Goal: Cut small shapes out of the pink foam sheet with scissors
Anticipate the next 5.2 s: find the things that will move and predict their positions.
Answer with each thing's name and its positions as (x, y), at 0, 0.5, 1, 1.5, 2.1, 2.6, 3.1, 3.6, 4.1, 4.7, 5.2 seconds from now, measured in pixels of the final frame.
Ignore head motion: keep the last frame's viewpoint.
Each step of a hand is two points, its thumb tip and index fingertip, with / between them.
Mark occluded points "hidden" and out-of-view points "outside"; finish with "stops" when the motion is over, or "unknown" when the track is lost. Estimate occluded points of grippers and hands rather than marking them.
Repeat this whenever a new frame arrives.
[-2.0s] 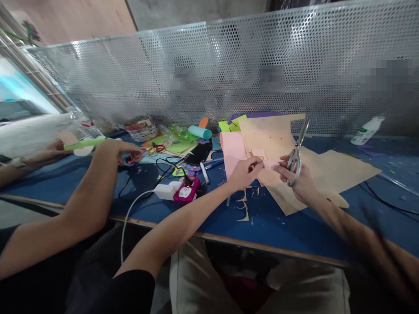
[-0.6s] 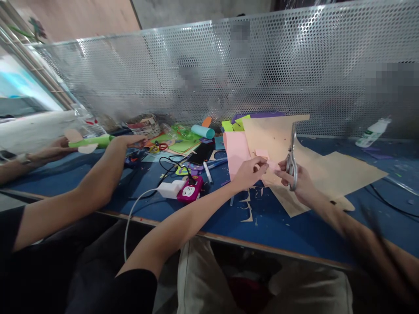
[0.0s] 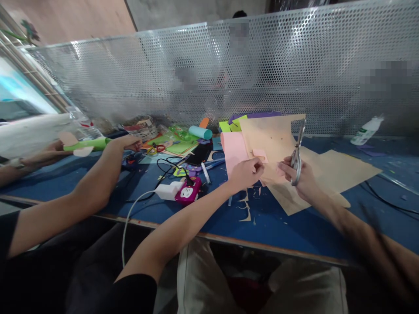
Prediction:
silver scissors: (297, 154) (293, 155) (288, 156) (273, 174) stops
small pink foam piece: (264, 166) (270, 170) (269, 167) (253, 158) (257, 158) stops
left hand: (262, 169)/(262, 169) (273, 171)/(270, 174) (272, 166)/(269, 167) (256, 153)/(253, 160) (261, 154)/(258, 161) (262, 155)/(258, 161) (263, 157)/(259, 163) (264, 156)/(260, 162) (262, 158)/(261, 165) stops
right hand: (279, 166)/(285, 162) (276, 169)/(281, 163) (278, 169)/(277, 167) (276, 182)/(267, 182) (279, 182)/(269, 185) (279, 182)/(272, 186) (283, 184)/(274, 186) (277, 182)/(276, 185) (281, 185)/(269, 185) (283, 184)/(276, 187) (272, 180)/(278, 184)

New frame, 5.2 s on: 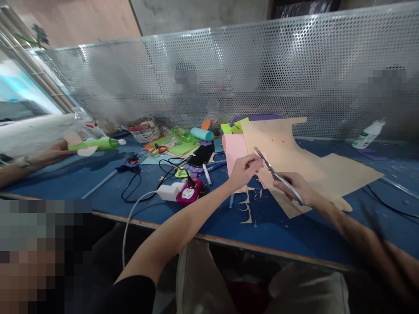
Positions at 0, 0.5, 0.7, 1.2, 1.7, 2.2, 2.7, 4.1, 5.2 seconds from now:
silver scissors: (276, 175) (275, 175) (274, 175) (275, 176) (276, 174) (286, 161) (289, 160) (279, 173) (277, 175)
small pink foam piece: (260, 162) (259, 160) (261, 162) (260, 162) (260, 162) (266, 170) (271, 171) (253, 161) (257, 159)
left hand: (263, 161)/(260, 169) (263, 157)/(261, 164) (265, 160)/(263, 167) (267, 160)/(261, 169) (264, 160)/(262, 167) (269, 165)/(266, 166) (276, 171)/(270, 170) (258, 154)/(254, 162) (262, 156)/(261, 163)
right hand: (274, 183)/(279, 187) (276, 183)/(276, 187) (276, 184)/(277, 188) (277, 184)/(277, 189) (271, 181)/(280, 186) (272, 175)/(277, 173) (274, 173)/(281, 172) (274, 179)/(277, 182) (274, 184)/(279, 185)

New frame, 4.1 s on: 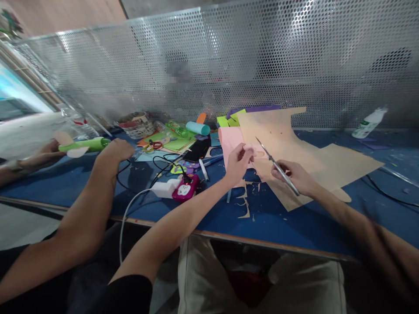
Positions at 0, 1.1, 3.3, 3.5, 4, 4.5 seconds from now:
small pink foam piece: (249, 154) (254, 152) (259, 154) (259, 154) (257, 154) (257, 151)
left hand: (255, 147)/(251, 156) (259, 149)/(258, 157) (265, 155)/(262, 164) (265, 155)/(262, 164) (262, 153)/(259, 163) (262, 151)/(257, 160)

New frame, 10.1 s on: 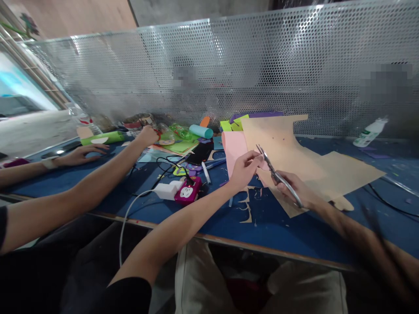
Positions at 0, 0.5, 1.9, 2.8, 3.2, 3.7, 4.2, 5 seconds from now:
silver scissors: (276, 174) (276, 175) (276, 175) (285, 164) (275, 173) stops
small pink foam piece: (263, 162) (263, 166) (263, 165) (261, 161) (253, 155) (256, 155) stops
left hand: (265, 156)/(262, 163) (266, 160)/(264, 165) (270, 161)/(265, 168) (267, 158)/(263, 162) (258, 150)/(253, 153) (264, 153)/(259, 161) (266, 157)/(260, 164) (266, 157)/(260, 165)
right hand: (279, 185)/(279, 187) (282, 186)/(276, 186) (286, 187)/(279, 189) (279, 172)/(277, 174) (270, 181)/(273, 181) (271, 181)/(276, 185) (274, 183)/(277, 186) (273, 183)/(279, 187)

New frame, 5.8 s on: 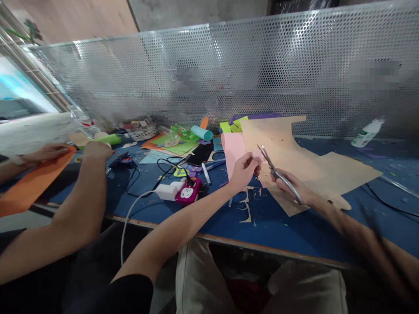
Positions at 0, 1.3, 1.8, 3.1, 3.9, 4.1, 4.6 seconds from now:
right hand: (274, 181)/(275, 184) (280, 178)/(275, 179) (279, 184)/(279, 187) (282, 185)/(280, 188) unknown

